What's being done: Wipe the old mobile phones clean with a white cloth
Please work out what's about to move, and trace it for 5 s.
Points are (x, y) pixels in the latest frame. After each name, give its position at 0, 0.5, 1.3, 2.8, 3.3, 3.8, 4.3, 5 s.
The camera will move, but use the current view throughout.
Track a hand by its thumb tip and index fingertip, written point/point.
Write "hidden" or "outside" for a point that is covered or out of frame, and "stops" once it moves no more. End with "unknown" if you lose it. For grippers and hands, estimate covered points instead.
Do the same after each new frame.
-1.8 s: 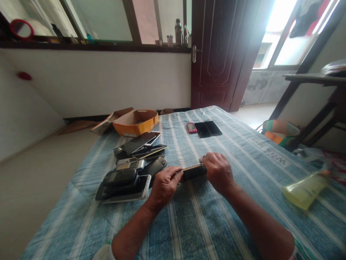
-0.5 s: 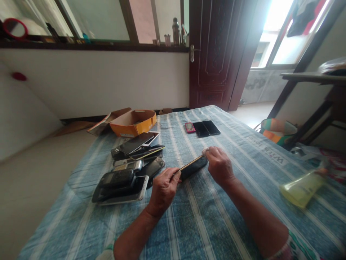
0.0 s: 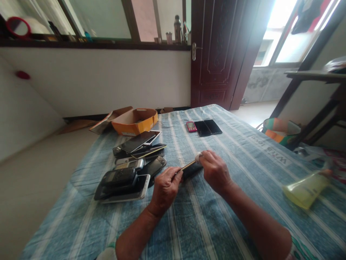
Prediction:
gold smartphone with black screen: (192, 168) (198, 163) (198, 164) (194, 168) (196, 164) (197, 165) (195, 166) (198, 162)
white cloth: (198, 157) (185, 168) (185, 168) (202, 154) (204, 153) (189, 164) (196, 159) (191, 163)
left hand: (181, 172)/(184, 172) (182, 173)/(185, 172) (182, 173)/(185, 172) (182, 173)/(185, 171) (185, 169)/(188, 168) (187, 170)/(190, 170) stops
right hand: (201, 159)/(198, 164) (189, 171)/(187, 175) (190, 171)/(187, 175) (205, 156)/(201, 162) (208, 155)/(201, 157) (194, 168)/(187, 168) (200, 161)/(193, 161) (196, 165)/(189, 165)

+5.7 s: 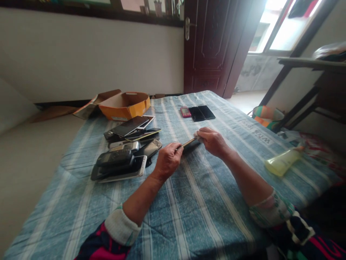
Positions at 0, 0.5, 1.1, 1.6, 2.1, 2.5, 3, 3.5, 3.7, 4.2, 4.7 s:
white cloth: (197, 135) (184, 142) (186, 142) (193, 136) (203, 132) (204, 133) (207, 136) (207, 131) (208, 133) (202, 133) (189, 140)
left hand: (182, 148)/(185, 148) (183, 145)/(186, 144) (184, 145)/(187, 138) (184, 146)/(188, 142) stops
right hand: (201, 137)/(194, 137) (190, 143)/(183, 144) (193, 142)/(184, 143) (200, 138)/(191, 136) (205, 134)/(199, 130) (204, 136)/(200, 134) (208, 138)/(204, 137) (208, 133)/(203, 129) (209, 134)/(204, 133) (206, 133)/(200, 135) (196, 141)/(186, 141)

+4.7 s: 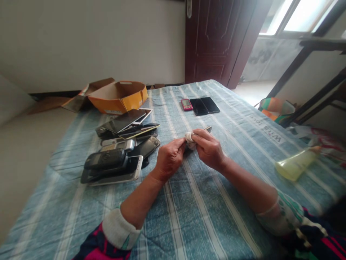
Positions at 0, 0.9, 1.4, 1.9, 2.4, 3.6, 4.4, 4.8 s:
gold smartphone with black screen: (194, 141) (191, 142) (189, 137) (190, 139) (192, 137) (193, 137) (190, 139) (195, 133)
white cloth: (190, 139) (196, 130) (185, 130) (186, 134) (197, 127) (197, 127) (185, 136) (181, 138)
left hand: (186, 144)/(190, 140) (183, 140)/(187, 137) (182, 139)/(187, 142) (183, 140)/(187, 141) (184, 140)/(188, 135) (184, 140)/(188, 135) (181, 144)/(182, 132) (180, 146)/(181, 133)
right hand: (198, 140)/(187, 140) (204, 133)/(195, 127) (193, 132)/(184, 126) (192, 134)/(184, 133) (204, 126)/(195, 126) (199, 127)/(194, 128) (191, 135)/(186, 136) (186, 140)/(181, 140)

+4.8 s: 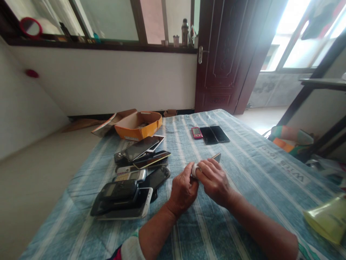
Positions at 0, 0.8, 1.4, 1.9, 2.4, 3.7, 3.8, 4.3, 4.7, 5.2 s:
gold smartphone with black screen: (209, 164) (207, 170) (203, 177) (201, 178) (207, 175) (203, 177) (207, 174) (203, 176) stops
white cloth: (195, 170) (216, 154) (204, 169) (198, 174) (193, 174) (196, 173) (194, 175) (202, 168) (211, 161) (207, 163)
left hand: (193, 178)/(194, 163) (194, 171)/(197, 168) (191, 176)/(195, 172) (196, 186)/(191, 166) (202, 189)/(191, 165) (201, 192)/(191, 166) stops
right hand: (201, 173)/(195, 172) (221, 154)/(214, 155) (206, 167)/(204, 170) (198, 173)/(199, 176) (192, 177)/(193, 181) (197, 173)/(196, 176) (194, 176)/(195, 179) (206, 167)/(201, 169) (217, 161)/(209, 161) (213, 163)/(206, 163)

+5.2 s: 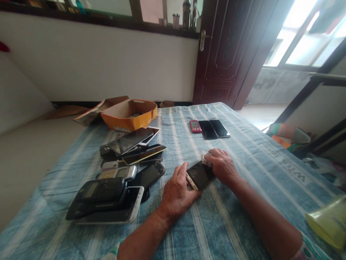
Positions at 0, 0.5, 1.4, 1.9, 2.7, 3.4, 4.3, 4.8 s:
gold smartphone with black screen: (202, 174) (203, 173) (202, 174) (207, 169) (205, 174) (206, 176) (211, 172) (208, 174)
white cloth: (205, 159) (207, 156) (203, 157) (190, 170) (202, 160) (197, 166) (194, 170) (208, 157)
left hand: (196, 191)/(190, 163) (196, 190)/(190, 163) (196, 190)/(190, 164) (195, 187)/(188, 162) (200, 189)/(190, 161) stops
right hand: (211, 159)/(203, 160) (215, 158)/(206, 158) (209, 162)/(204, 165) (192, 174)/(189, 179) (211, 161)/(202, 164) (205, 168)/(198, 171) (201, 171)/(193, 174) (214, 158)/(208, 161)

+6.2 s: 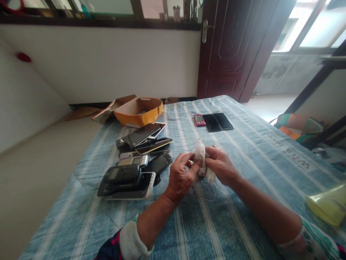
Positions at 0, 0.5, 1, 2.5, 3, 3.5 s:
white cloth: (202, 159) (202, 159) (199, 155) (197, 167) (200, 170) (214, 144)
left hand: (199, 162)/(199, 157) (192, 155)/(191, 162) (196, 161)/(196, 154) (196, 160)/(195, 156) (195, 160)/(196, 159) (191, 158)/(189, 155)
right hand: (200, 161)/(195, 152) (201, 157)/(197, 146) (202, 155)/(200, 145) (198, 166)/(191, 152) (199, 167)/(195, 156) (218, 146)/(214, 147)

